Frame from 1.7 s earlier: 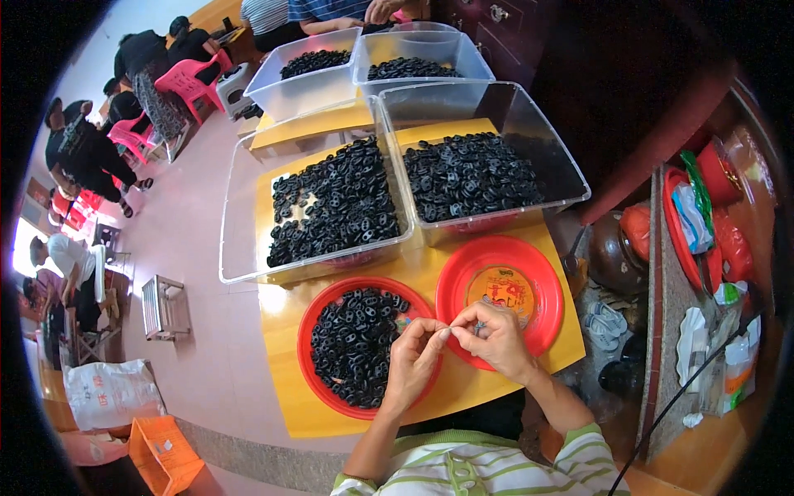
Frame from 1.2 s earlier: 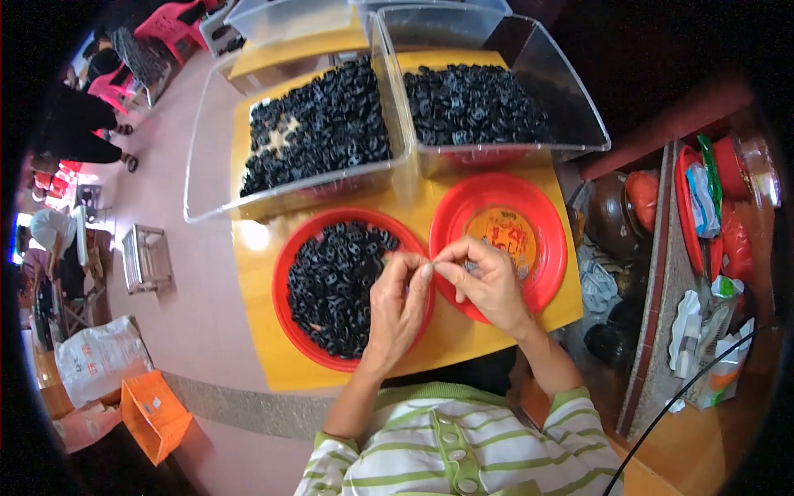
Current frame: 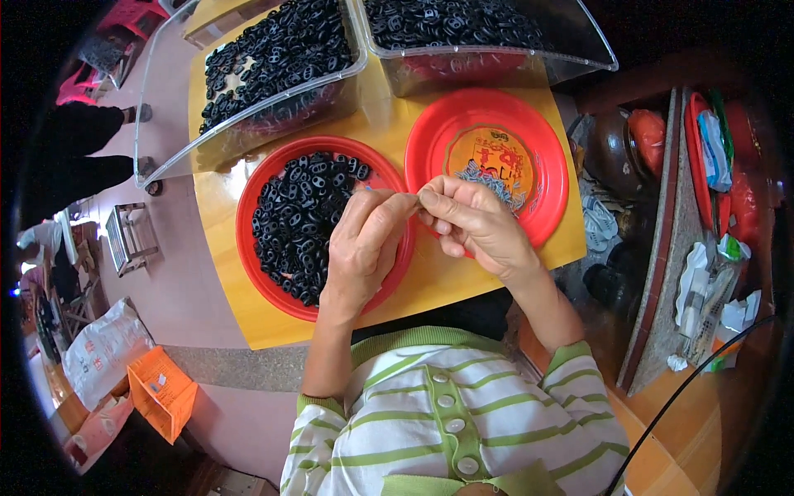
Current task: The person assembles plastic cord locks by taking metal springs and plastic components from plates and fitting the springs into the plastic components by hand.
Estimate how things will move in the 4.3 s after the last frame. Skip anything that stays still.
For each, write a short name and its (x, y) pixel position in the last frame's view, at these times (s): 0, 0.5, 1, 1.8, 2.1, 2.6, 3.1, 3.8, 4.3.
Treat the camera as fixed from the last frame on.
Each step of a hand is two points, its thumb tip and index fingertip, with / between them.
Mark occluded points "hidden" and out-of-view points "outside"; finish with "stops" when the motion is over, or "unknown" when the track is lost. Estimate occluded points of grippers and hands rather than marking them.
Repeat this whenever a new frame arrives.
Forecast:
small metal spring: (417, 197) (417, 194) (423, 194) (416, 214) (413, 221) (424, 221) (406, 237) (405, 227) (398, 226)
left hand: (402, 213)/(407, 196) (409, 204)/(412, 203) (411, 206)/(411, 192) (408, 219)/(409, 218) (399, 223)/(408, 225) (375, 226)/(398, 219) (386, 237)/(388, 218) (377, 232)/(382, 226) (379, 231)/(386, 225)
right hand: (427, 193)/(421, 203) (427, 201)/(432, 193) (434, 198)/(433, 199) (459, 166)/(462, 159) (431, 232)/(424, 217) (438, 221)/(437, 214) (421, 241)/(422, 235) (420, 230)/(423, 223) (410, 230)/(409, 223)

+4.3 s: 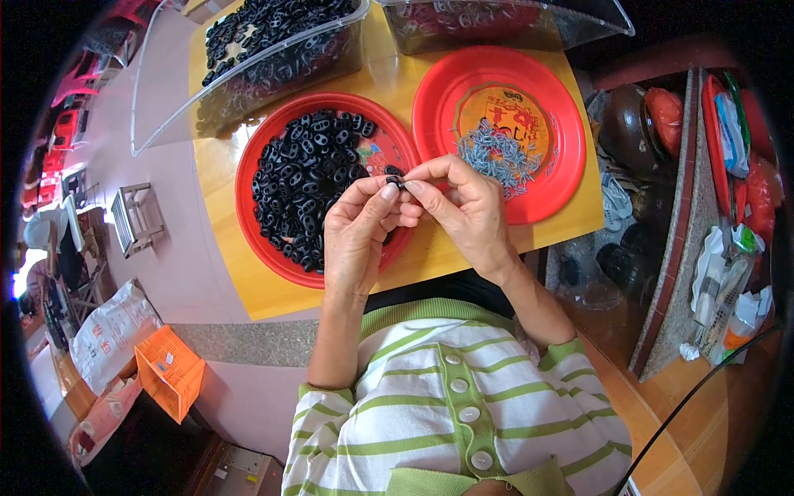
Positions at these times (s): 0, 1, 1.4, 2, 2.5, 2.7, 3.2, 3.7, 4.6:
small metal spring: (404, 182) (398, 189) (396, 200) (388, 224) (389, 223) (381, 217) (367, 198) (367, 192) hidden
black plastic cord lock plunger: (395, 181) (389, 188) (389, 199) (378, 223) (378, 221) (371, 215) (358, 199) (357, 192) (370, 186)
black plastic cord lock housing: hidden hidden hidden (362, 171) (369, 169) (380, 168) (383, 173) (389, 177) (387, 181)
left hand: (384, 188)/(392, 182) (380, 196)/(388, 186) (383, 207)/(393, 200) (372, 230)/(376, 220) (372, 228)/(377, 221) (362, 223)/(370, 216) (351, 210)/(360, 201) (350, 198)/(357, 187) (366, 193)/(371, 187)
right hand: (418, 186)/(416, 179) (411, 189)/(410, 183) (408, 199)/(407, 195) (360, 179)/(369, 160) (376, 167)/(377, 158) (387, 162)/(381, 160) (398, 168)/(387, 163) (403, 180)/(392, 162) (401, 189)/(391, 167)

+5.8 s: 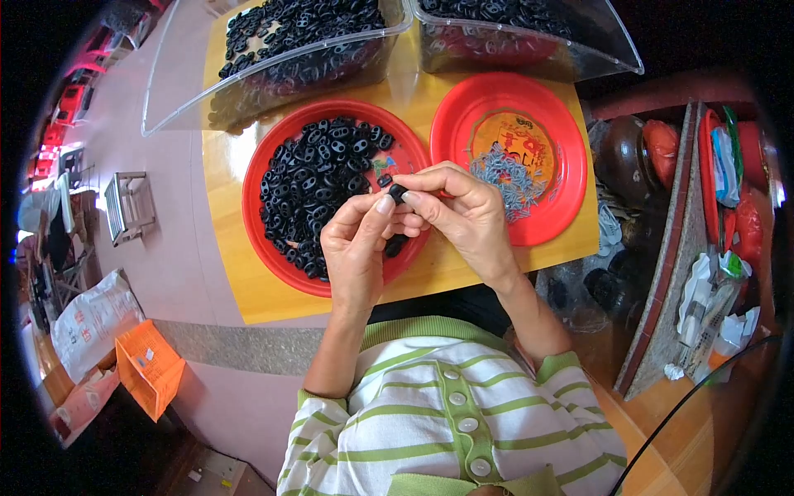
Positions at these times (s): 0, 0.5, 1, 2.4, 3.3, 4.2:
black plastic cord lock housing: (398, 193) (397, 188) (417, 219) hidden hidden hidden
small metal spring: hidden hidden hidden hidden (425, 196) (413, 208)
left hand: (382, 201)/(393, 196) (377, 193)/(387, 186) (410, 228)/(407, 206) (389, 196)/(379, 188) (392, 219)/(403, 201) (396, 212)/(409, 200)
right hand: (415, 198)/(404, 182) (406, 203)/(408, 174) (424, 235)/(424, 216) (472, 149)/(480, 144) (441, 200)/(432, 191) (423, 207)/(417, 199)

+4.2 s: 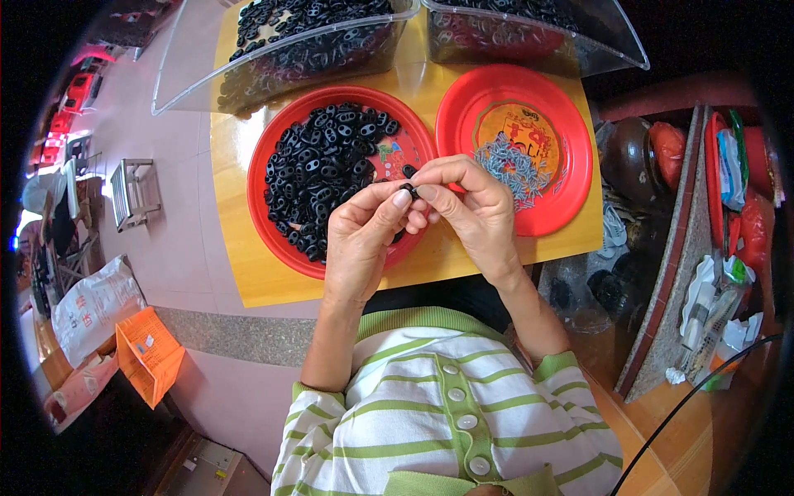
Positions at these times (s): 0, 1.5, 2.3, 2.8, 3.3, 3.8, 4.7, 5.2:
black plastic cord lock plunger: (408, 190) (402, 219) (376, 193) (389, 180) (391, 177) (399, 176) (403, 177) (407, 175)
small metal spring: (417, 190) (412, 221) (385, 194) hidden hidden hidden hidden hidden
black plastic cord lock housing: hidden (364, 148) (405, 166) (406, 178) (412, 174) (420, 169) stops
left hand: (400, 193)/(413, 183) (396, 219)/(409, 215) (369, 200)/(384, 186) (382, 188)/(393, 170) (383, 183)/(393, 169) (391, 183)/(400, 170) (399, 184)/(405, 173) (403, 183)/(410, 168)
right hand: (427, 190)/(422, 181) (370, 155)/(362, 139) (413, 170)/(405, 150) (428, 186)/(425, 169) (427, 186)/(427, 166) (437, 171)/(429, 158) stops

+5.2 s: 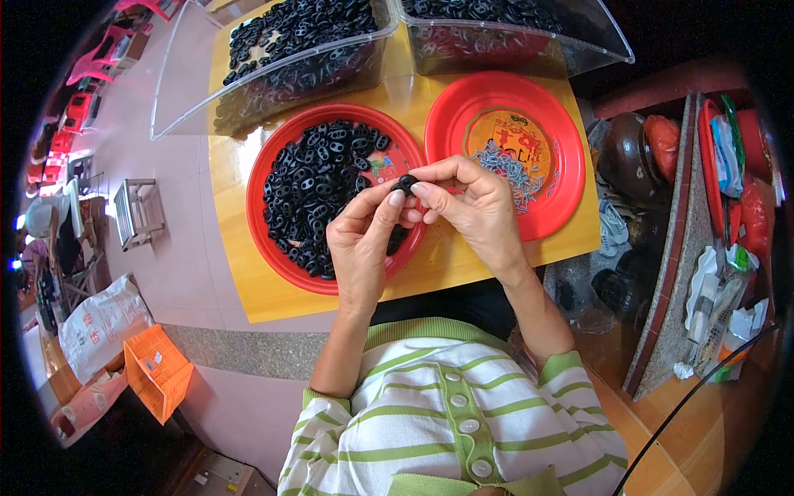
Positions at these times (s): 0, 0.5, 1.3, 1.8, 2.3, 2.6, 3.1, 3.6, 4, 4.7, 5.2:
black plastic cord lock housing: (407, 184) (414, 187) (414, 186) (412, 189) (413, 187) (412, 189) (416, 202) (412, 218) (396, 207) (395, 210) (402, 213)
left hand: (394, 196)/(401, 182) (404, 196)/(412, 183) (403, 196)/(412, 185) (405, 199)/(412, 186) (401, 191)/(408, 187) (394, 195)/(404, 185) (404, 211)/(405, 190) (398, 225)/(398, 210) (385, 219)/(382, 201) (386, 222)/(384, 196) (390, 221)/(388, 199)
right hand: (424, 186)/(418, 177) (430, 188)/(422, 183) (433, 188)/(428, 184) (430, 194)/(426, 184) (422, 205)/(429, 179) (424, 205)/(426, 180) (423, 218)/(427, 193) (414, 235)/(418, 210) (404, 222)/(403, 195) (405, 226)/(406, 200) (408, 227)/(412, 207)

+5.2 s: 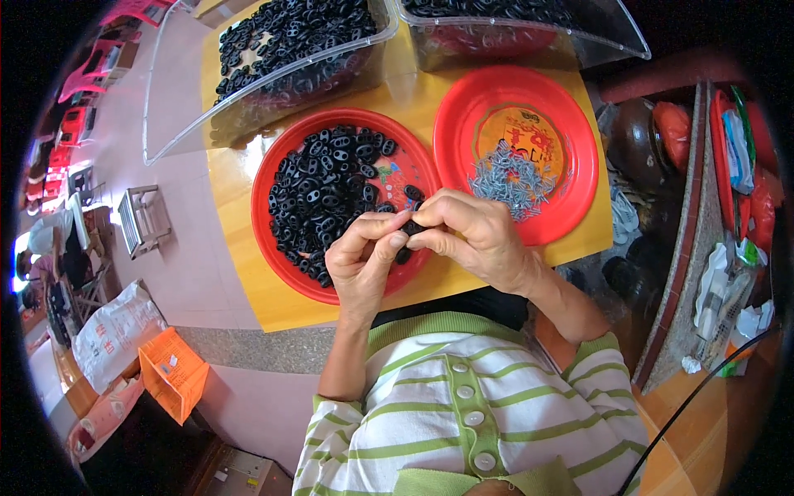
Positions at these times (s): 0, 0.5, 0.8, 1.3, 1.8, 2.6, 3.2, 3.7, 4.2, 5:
black plastic cord lock housing: (413, 227) outside hidden hidden hidden hidden hidden hidden hidden hidden
black plastic cord lock plunger: hidden hidden hidden hidden hidden hidden hidden (386, 194) (403, 233) (422, 252)
small metal spring: hidden hidden hidden hidden hidden hidden (508, 179) (508, 185) (469, 225) (430, 252)
left hand: (400, 234)/(398, 213) (443, 339)/(463, 316) outside (444, 439)/(466, 434) (363, 217)/(363, 207) (362, 222)/(359, 206) (366, 197)/(365, 187) (383, 200)/(382, 185) (395, 239)/(400, 226) (415, 259)/(424, 246)
right hand: (420, 241)/(423, 222) (532, 7)/outside outside (559, 31)/(566, 0) (538, 164)/(535, 146) (501, 201)/(505, 186) (520, 189)/(521, 179) (520, 191)/(516, 184) (480, 231)/(477, 221) (443, 254)/(437, 247)

